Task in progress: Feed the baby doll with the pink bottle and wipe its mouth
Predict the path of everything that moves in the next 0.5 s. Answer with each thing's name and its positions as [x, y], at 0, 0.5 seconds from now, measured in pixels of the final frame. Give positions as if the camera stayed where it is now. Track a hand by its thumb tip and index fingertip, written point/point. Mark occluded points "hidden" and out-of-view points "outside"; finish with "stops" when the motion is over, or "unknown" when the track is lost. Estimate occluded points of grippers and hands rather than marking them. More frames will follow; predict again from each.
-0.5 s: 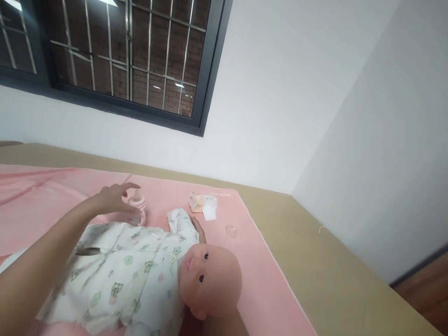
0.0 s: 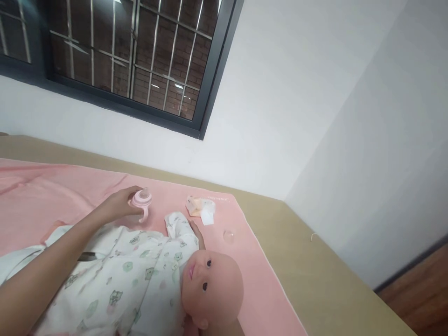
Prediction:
pink baby bottle: [141, 206] [150, 201]
left hand: [140, 209]/[145, 195] [153, 204]/[161, 188]
right hand: [168, 274]/[173, 276] [204, 331]/[210, 334]

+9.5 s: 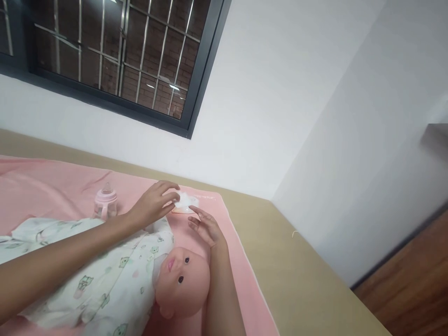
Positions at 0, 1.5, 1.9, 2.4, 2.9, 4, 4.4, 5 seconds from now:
white wipe: [181, 201] [156, 258] [159, 254] [165, 258] [162, 269] [157, 266] [156, 272] [159, 264]
left hand: [174, 200]/[176, 204] [162, 260]/[163, 263] [167, 251]/[167, 255] [171, 249]/[173, 256] [168, 259]/[170, 265] [164, 257]/[167, 265] [160, 263]/[163, 270] [164, 253]/[166, 262]
right hand: [197, 218]/[191, 210] [191, 223]/[190, 219] stops

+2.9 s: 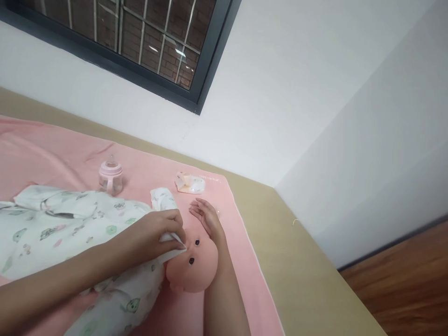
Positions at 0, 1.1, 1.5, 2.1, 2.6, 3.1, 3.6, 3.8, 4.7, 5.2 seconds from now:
left hand: [179, 241]/[180, 247] [176, 239]/[178, 246] [170, 244]/[173, 250] [174, 235]/[175, 242] [175, 236]/[176, 243] stops

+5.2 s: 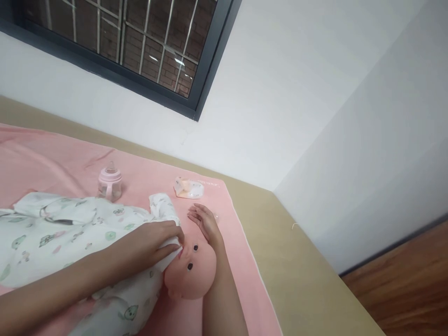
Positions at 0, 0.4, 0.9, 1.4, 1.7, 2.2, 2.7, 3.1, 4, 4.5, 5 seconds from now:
white wipe: [170, 251] [170, 250] [169, 250] [169, 248] [169, 246] [171, 249] [170, 258] [171, 258] [171, 256] [168, 260] [168, 262]

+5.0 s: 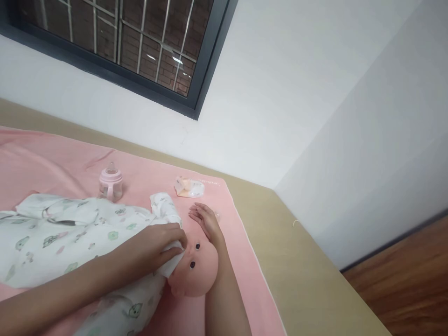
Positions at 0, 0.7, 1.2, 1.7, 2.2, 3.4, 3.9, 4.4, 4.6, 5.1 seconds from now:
white wipe: [171, 260] [170, 262] [170, 263] [170, 263] [171, 262] [170, 254] [169, 259] [169, 250] [170, 247] [175, 249]
left hand: [175, 245]/[181, 251] [173, 245]/[181, 252] [174, 246]/[179, 254] [175, 246]/[180, 254] [175, 246]/[179, 254] [174, 243]/[175, 249] [173, 248]/[175, 253] [174, 241]/[178, 243] [175, 238]/[179, 240] [179, 239]/[182, 241]

